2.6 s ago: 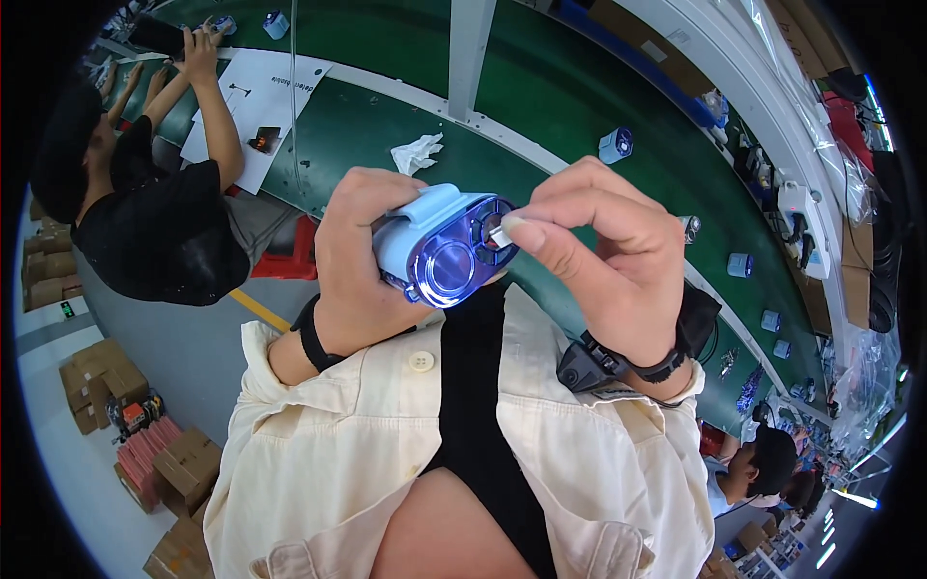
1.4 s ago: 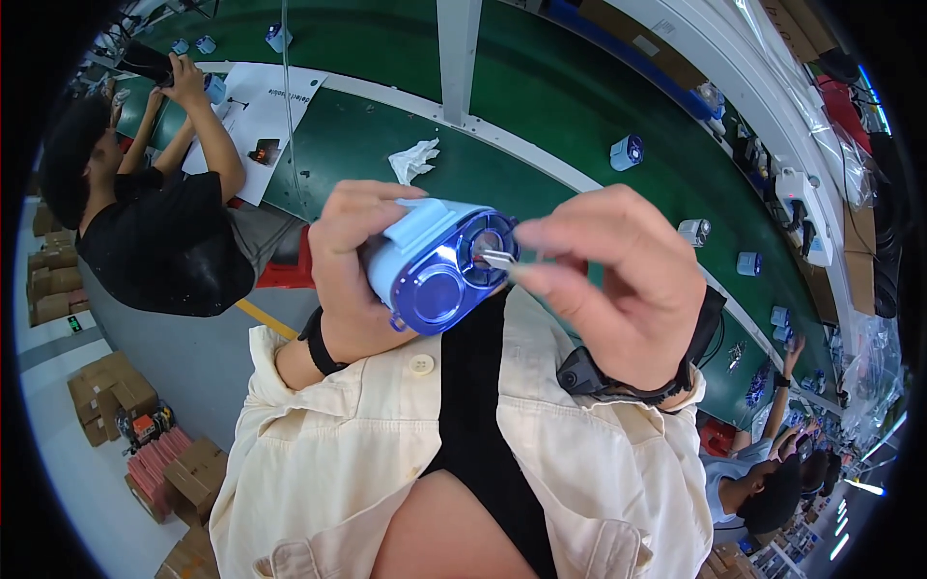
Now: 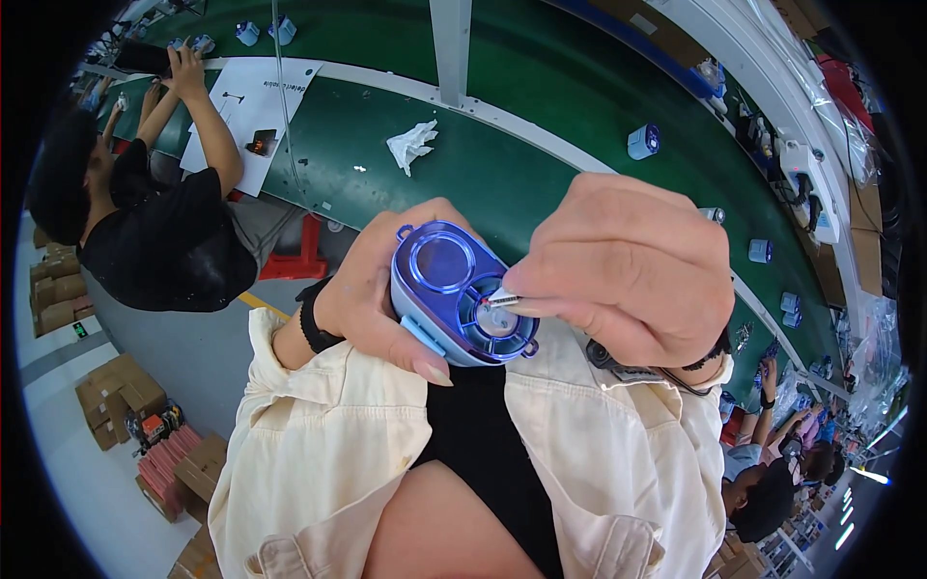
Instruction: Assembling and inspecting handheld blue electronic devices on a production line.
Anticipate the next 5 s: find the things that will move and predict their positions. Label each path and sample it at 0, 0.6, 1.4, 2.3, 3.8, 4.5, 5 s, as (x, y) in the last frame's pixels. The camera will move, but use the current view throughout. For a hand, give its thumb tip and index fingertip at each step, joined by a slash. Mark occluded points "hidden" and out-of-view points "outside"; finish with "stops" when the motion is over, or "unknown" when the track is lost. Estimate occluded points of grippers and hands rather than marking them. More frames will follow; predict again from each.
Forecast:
light blue handheld fan with purple top: (461, 294) (470, 305) (471, 245) (469, 254) (456, 229) (477, 274) (479, 264)
left hand: (440, 385)/(471, 251) (447, 392)/(487, 256) (489, 261)/(449, 172) (498, 299)/(461, 188) (461, 225)/(414, 171) (489, 345)/(486, 222) (490, 278)/(479, 197)
right hand: (529, 312)/(520, 273) (556, 337)/(537, 333) (552, 283)/(546, 241) (556, 287)/(553, 262) (539, 251)/(550, 249) (553, 327)/(547, 294) (548, 310)/(560, 270)

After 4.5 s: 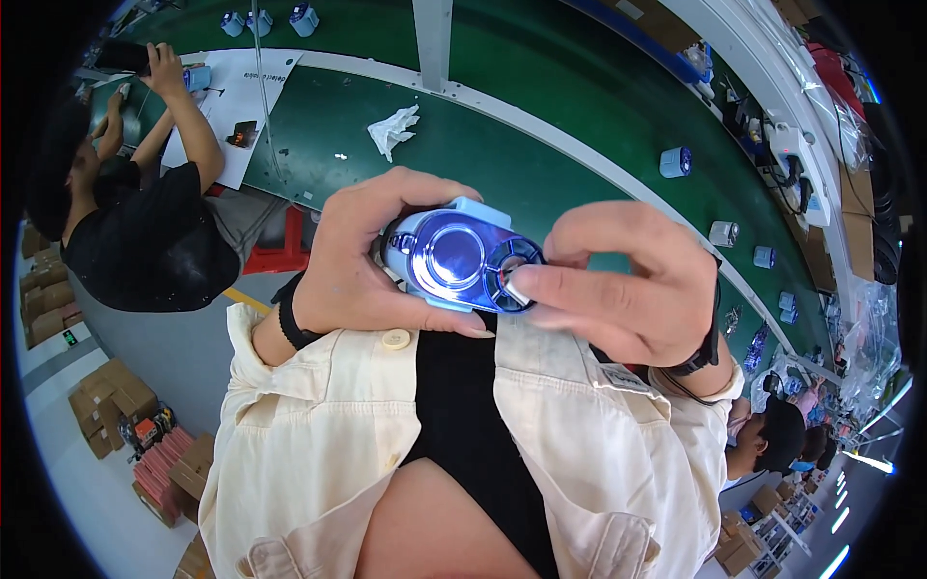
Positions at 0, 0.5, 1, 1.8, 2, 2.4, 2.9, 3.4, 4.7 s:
light blue handheld fan with purple top: (461, 258) (448, 251) (447, 262) (438, 210) (440, 197) (438, 193) (436, 199) (430, 163) (239, 22)
light blue handheld fan with purple top: (303, 20) (303, 20) (303, 20) (303, 20) (303, 20) (303, 20) (303, 20) (303, 20) (355, 21)
left hand: (475, 330)/(469, 204) (474, 262)/(461, 178) (473, 268)/(460, 185) (484, 211)/(427, 145) (489, 204)/(416, 134) (483, 195)/(410, 137) (482, 192)/(416, 144) (482, 163)/(420, 95) (313, 172)/(294, 168)
right hand: (541, 310)/(534, 276) (535, 294)/(547, 252) (528, 297)/(546, 258) (516, 236)/(506, 188) (512, 218)/(498, 171) (526, 195)/(498, 107) (466, 182)/(429, 126) (474, 109)/(444, 91) (343, 35)/(376, 0)

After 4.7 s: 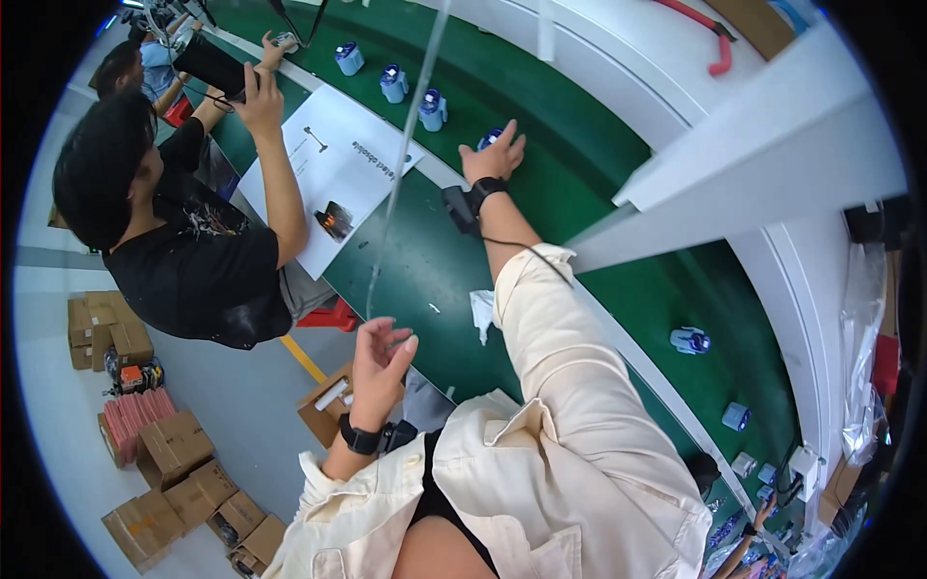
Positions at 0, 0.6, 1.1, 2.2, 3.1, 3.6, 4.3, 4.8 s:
light blue handheld fan with purple top: (491, 143) (475, 392) (543, 532) (543, 557) (532, 573) (522, 540) stops
left hand: (413, 344)/(391, 322) (480, 426)/(475, 303) (522, 527)/(552, 453) (539, 473)/(527, 510) (535, 484)/(508, 518) (532, 471)/(498, 507) (533, 471)/(494, 505) (534, 469)/(501, 499)
right hand: (471, 148)/(518, 123) (485, 415)/(444, 330) (579, 519)/(573, 517) (567, 526)/(573, 492) (567, 563)/(519, 527) (573, 522)/(580, 530) (565, 525)/(580, 535) (566, 526)/(578, 536)

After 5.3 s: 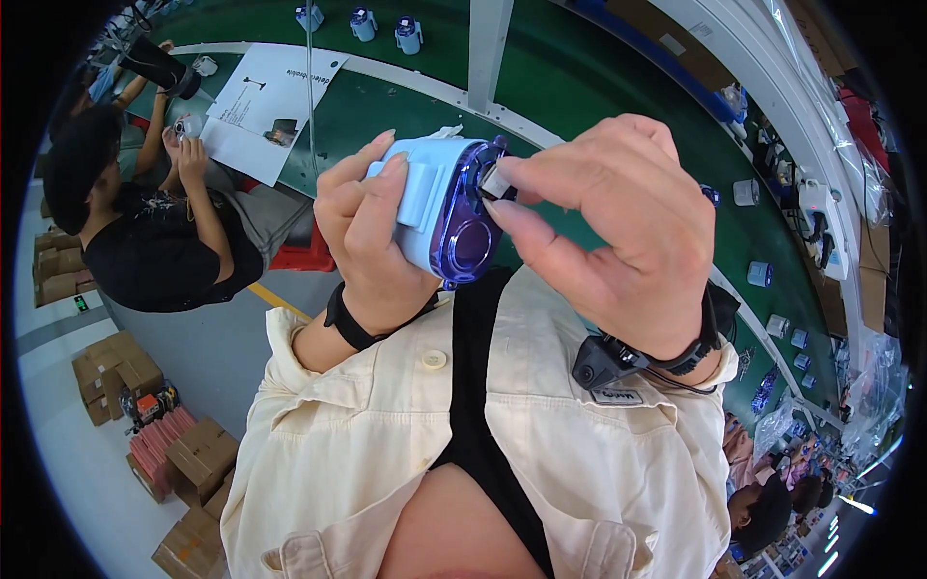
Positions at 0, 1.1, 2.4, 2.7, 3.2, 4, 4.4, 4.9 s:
light blue handheld fan with purple top: (443, 207) (455, 218) (442, 200) (446, 216) (452, 215) (459, 172) (571, 124) (653, 158)
left hand: (464, 193)/(391, 150) (474, 202)/(412, 166) (469, 193)/(400, 156) (484, 211)/(411, 154) (480, 209)/(409, 157) (487, 197)/(425, 135) (482, 170)/(435, 103) (385, 158)/(337, 136)
right hand: (520, 207)/(525, 176) (533, 219)/(541, 196) (517, 217)/(513, 193) (525, 168)/(494, 131) (486, 190)/(430, 151) (509, 130)/(460, 112) (596, 109)/(584, 102) (580, 76)/(586, 63)

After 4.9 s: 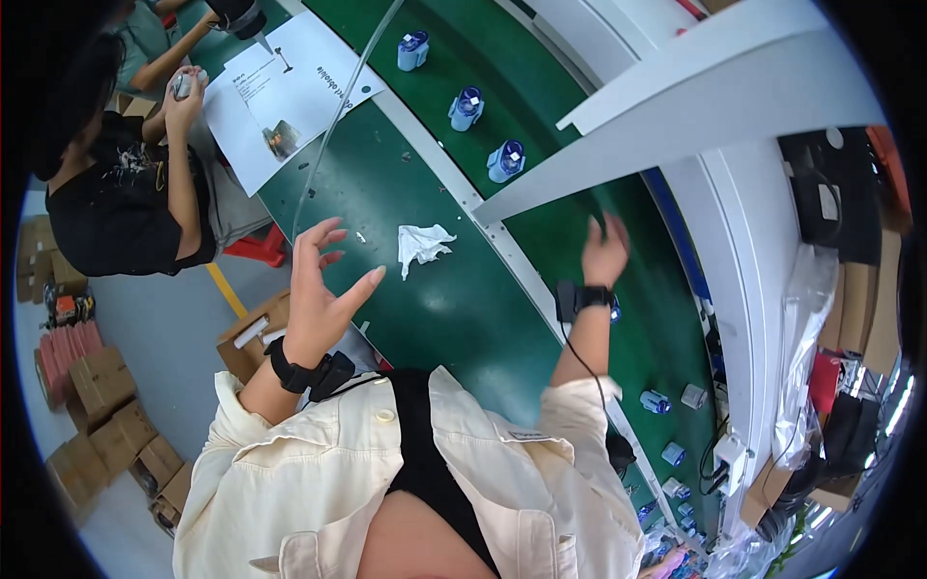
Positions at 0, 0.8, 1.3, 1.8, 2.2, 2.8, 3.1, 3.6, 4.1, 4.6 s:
light blue handheld fan with purple top: (505, 161) (497, 359) (449, 435) (435, 481) (444, 499) (435, 536) (438, 556) (441, 578) (444, 565) (456, 577)
left hand: (376, 273)/(336, 221) (461, 363)/(478, 263) (444, 459)/(466, 364) (447, 420)/(413, 396) (450, 414)/(422, 416) (444, 418)/(399, 432) (443, 422)/(410, 452) (445, 420)/(412, 453) (460, 471)/(415, 445) (463, 444)/(409, 435)
right hand: (594, 221)/(607, 211) (511, 387)/(508, 297) (486, 444)/(492, 423) (481, 447)/(479, 439) (471, 436)/(479, 434) (475, 462)/(481, 457) (478, 468)/(481, 470) (465, 466)/(470, 461) (472, 504)/(447, 460) (474, 475)/(431, 435)

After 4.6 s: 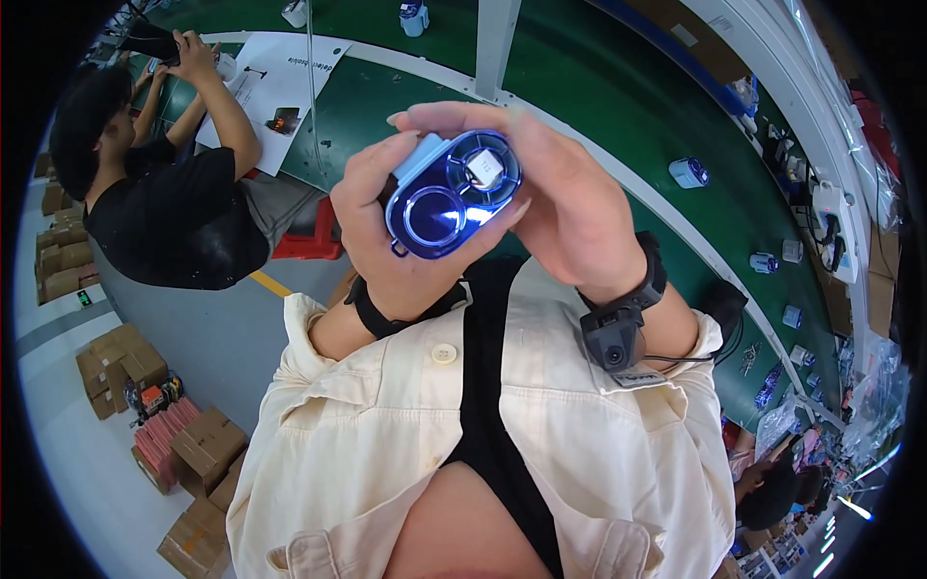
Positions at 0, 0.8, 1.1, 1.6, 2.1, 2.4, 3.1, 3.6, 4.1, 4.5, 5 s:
light blue handheld fan with purple top: (450, 191) (637, 118) (660, 127) stops
light blue handheld fan with purple top: (446, 21) (446, 21) (446, 21) (530, 88) (481, 153) (465, 174) (466, 171) (460, 167) (461, 181) (473, 174) (567, 104)
left hand: (507, 213)/(398, 138) (421, 152)/(376, 120) (406, 132)/(368, 109) (456, 144)/(421, 101) (494, 166)/(472, 81) (490, 177)/(450, 97) (502, 191)/(455, 101) (485, 172)/(440, 92) (513, 199)/(448, 98) (517, 183)/(460, 101) (492, 158)/(435, 81)
right hand: (482, 143)/(422, 128) (640, 117)/(639, 112) (549, 64)/(562, 49) (547, 104)/(527, 71) (532, 156)/(531, 90) (504, 147)/(508, 126) (512, 140)/(507, 115) (519, 157)/(497, 114) (501, 107)/(466, 60) (486, 109)/(435, 105) (576, 85)/(561, 81)

